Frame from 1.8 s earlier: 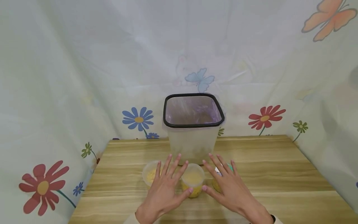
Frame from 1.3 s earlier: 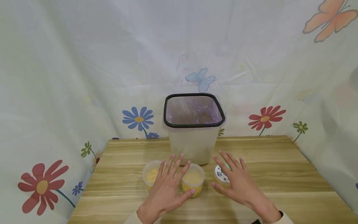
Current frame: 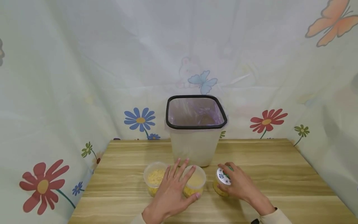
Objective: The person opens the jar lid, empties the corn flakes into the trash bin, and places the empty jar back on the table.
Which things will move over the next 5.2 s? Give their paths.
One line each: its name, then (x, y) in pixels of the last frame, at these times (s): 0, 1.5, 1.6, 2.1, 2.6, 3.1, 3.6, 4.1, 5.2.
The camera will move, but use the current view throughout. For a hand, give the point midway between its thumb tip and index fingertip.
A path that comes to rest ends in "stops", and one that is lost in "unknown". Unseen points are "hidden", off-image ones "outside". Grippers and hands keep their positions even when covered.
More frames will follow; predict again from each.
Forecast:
clear plastic jar of corn flakes: (223, 185) (212, 158) (209, 158) (199, 161) (192, 163) (190, 165) (192, 167) (194, 166) (193, 169)
round jar lid with a red fruit label: (225, 175) (223, 157) (221, 156) (213, 157) (202, 159) (199, 161) (201, 162) (204, 163) (205, 166)
left hand: (199, 178) (198, 168) (198, 167) (196, 163) (196, 161) (195, 161) (196, 162) (198, 163) (198, 165)
right hand: (219, 173) (215, 154) (214, 153) (204, 153) (195, 155) (191, 158) (195, 156) (196, 154) (198, 163)

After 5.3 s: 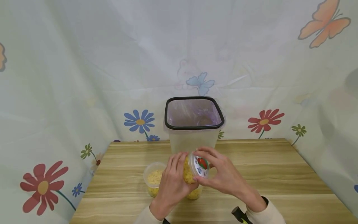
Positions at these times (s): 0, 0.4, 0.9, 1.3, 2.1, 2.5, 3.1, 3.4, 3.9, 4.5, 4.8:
right hand: (196, 164) (197, 169) (198, 158) (195, 156) (196, 168) (197, 172) (197, 157) (195, 157) (195, 164) (194, 168) (195, 156)

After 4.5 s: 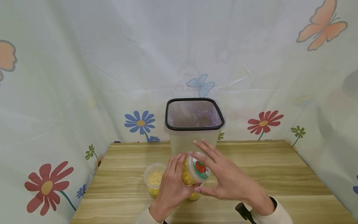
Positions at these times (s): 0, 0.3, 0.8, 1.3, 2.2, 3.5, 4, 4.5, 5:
round jar lid with a red fruit label: (200, 167) (200, 165) (202, 166) (201, 169) (208, 168) (221, 186) (224, 186) (226, 187) (227, 188)
left hand: (197, 166) (197, 166) (199, 167) (197, 167) (196, 166) (192, 166) (191, 167) stops
right hand: (195, 168) (197, 155) (196, 158) (195, 166) (205, 167) (216, 182) (220, 184) stops

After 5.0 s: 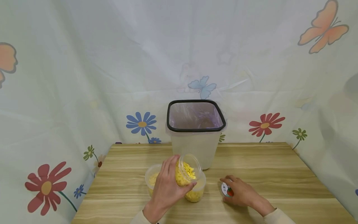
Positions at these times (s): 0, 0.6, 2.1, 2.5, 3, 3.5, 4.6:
clear plastic jar of corn flakes: (187, 171) (185, 171) (175, 149) (172, 141) (171, 135) (169, 126) (169, 113)
left hand: (191, 168) (189, 167) (179, 147) (176, 139) (175, 133) (173, 125) (172, 113)
right hand: (223, 187) (221, 182) (216, 163) (217, 152) (216, 141) (216, 125) (215, 109)

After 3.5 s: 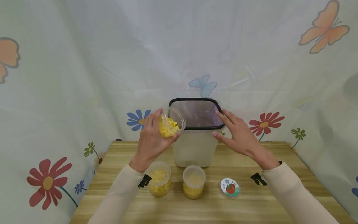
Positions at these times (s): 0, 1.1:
clear plastic jar of corn flakes: (171, 123) (170, 111)
left hand: (174, 122) (173, 110)
right hand: (217, 123) (216, 108)

